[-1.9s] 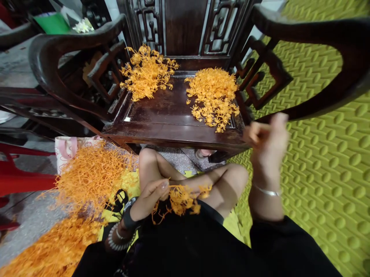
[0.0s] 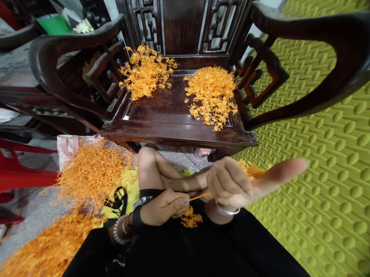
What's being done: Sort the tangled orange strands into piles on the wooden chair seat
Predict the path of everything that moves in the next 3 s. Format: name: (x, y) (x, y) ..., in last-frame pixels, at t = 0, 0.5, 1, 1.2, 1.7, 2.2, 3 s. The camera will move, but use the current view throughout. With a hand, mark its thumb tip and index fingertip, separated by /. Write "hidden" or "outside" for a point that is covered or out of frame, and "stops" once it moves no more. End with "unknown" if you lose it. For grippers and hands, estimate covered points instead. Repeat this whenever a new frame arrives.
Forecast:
branched orange plastic sprig: (198, 202) (194, 204) (179, 202) (190, 178) (190, 158) (175, 165) (185, 106)
left hand: (188, 195)/(177, 211) (185, 198)/(174, 214) (168, 179)/(166, 196) (182, 162)/(184, 167) (192, 158)/(191, 166) (169, 158)/(167, 171) (201, 107)/(196, 80)
right hand: (306, 155)/(254, 190) (366, 189)/(267, 193) (349, 109)/(284, 145) (237, 121)/(226, 148) (206, 137)/(198, 156) (302, 120)/(266, 148) (272, 133)/(252, 152)

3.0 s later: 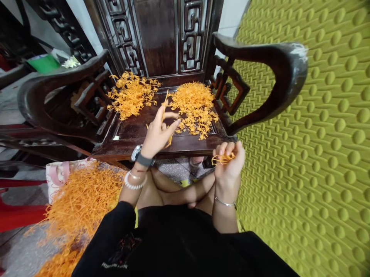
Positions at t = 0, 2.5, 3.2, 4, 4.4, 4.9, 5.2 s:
branched orange plastic sprig: (166, 123) (58, 180) (150, 181) (150, 177) (161, 180) (178, 204) (183, 220)
left hand: (179, 122)/(171, 100) (64, 176)/(75, 172) (141, 167)/(148, 175) (131, 163)/(143, 158) (157, 184)/(162, 184) (169, 205)/(169, 218) (159, 227)/(151, 241)
right hand: (241, 138)/(231, 157) (194, 109)/(200, 115) (146, 176)/(135, 166) (170, 164)/(171, 166) (180, 163)/(180, 158) (207, 150)/(218, 170) unknown

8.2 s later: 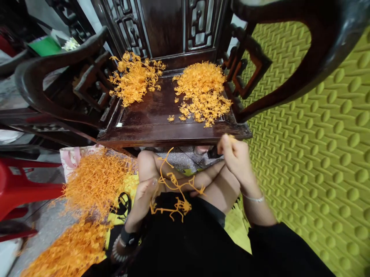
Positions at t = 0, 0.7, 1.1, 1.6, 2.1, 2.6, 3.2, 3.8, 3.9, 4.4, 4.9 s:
branched orange plastic sprig: (175, 189) (170, 164) (195, 186) (185, 198) (175, 200) (178, 201) (155, 187) (157, 171) (150, 167) (30, 199) (124, 156)
left hand: (152, 179)/(150, 198) (157, 161)/(160, 174) (189, 180)/(184, 193) (178, 192)/(172, 209) (172, 191)/(167, 208) (174, 197)/(168, 214) (149, 183)/(151, 198) (145, 168)/(153, 174) (140, 166)/(147, 174) (36, 201)/(47, 206) (114, 162)/(127, 154)
right hand: (223, 130)/(222, 147) (206, 153)/(190, 149) (195, 153)/(189, 174) (208, 156)/(200, 179) (193, 168)/(202, 182) (235, 139)/(224, 174) unknown

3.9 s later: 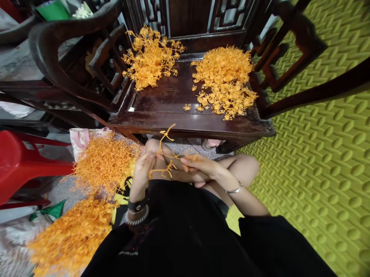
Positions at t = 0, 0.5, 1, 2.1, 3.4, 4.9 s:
branched orange plastic sprig: (165, 156) (51, 174) (141, 142) (157, 152) (113, 151) (126, 160)
left hand: (156, 153)/(162, 162) (56, 177)/(66, 182) (132, 147)/(144, 141) (152, 147)/(153, 148) (109, 150)/(109, 150) (114, 153)/(120, 152)
right hand: (178, 161)/(184, 173) (228, 151)/(224, 153) (196, 116)/(190, 115) (163, 166)/(165, 171) (174, 167)/(176, 167) (147, 176)/(146, 181)

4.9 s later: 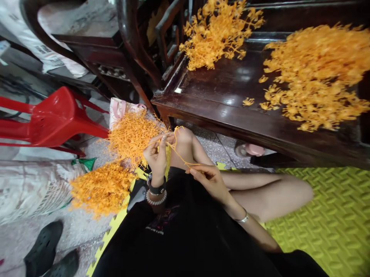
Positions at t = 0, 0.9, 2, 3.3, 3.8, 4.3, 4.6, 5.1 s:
tangled bunch of orange sprigs: hidden (90, 187) hidden hidden (71, 215) hidden hidden hidden
orange plastic sprig with dense florets: hidden hidden hidden hidden hidden (211, 35) (219, 40) (194, 41)
left hand: (164, 136)/(168, 136) (126, 128)/(124, 130) unknown
right hand: (191, 169)/(185, 172) (167, 158)/(167, 160) (161, 167)/(161, 166) (161, 168)/(162, 168) (164, 171)/(165, 173) (177, 158)/(174, 160) (212, 71)/(219, 51) (192, 62)/(198, 35)

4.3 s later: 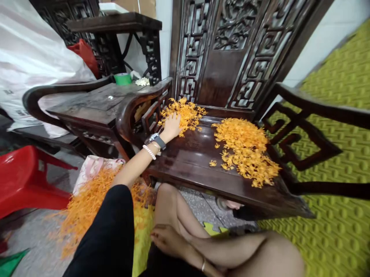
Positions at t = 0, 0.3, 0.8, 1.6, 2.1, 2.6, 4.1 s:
orange plastic sprig with dense florets: (176, 120) (182, 123) (166, 124) (160, 171) (209, 212) (209, 242) (199, 243)
left hand: (180, 129)/(179, 119) (181, 119)/(180, 122) (159, 118)/(158, 132) (122, 152)/(122, 178) (184, 212)/(188, 220) (173, 213)/(176, 217) (175, 232)/(175, 214)
right hand: (157, 230)/(153, 233) (181, 145)/(183, 134) (166, 132)/(168, 117) (176, 144)/(156, 136) (220, 219)/(215, 206) (229, 237)/(227, 236) (202, 232)/(199, 228)

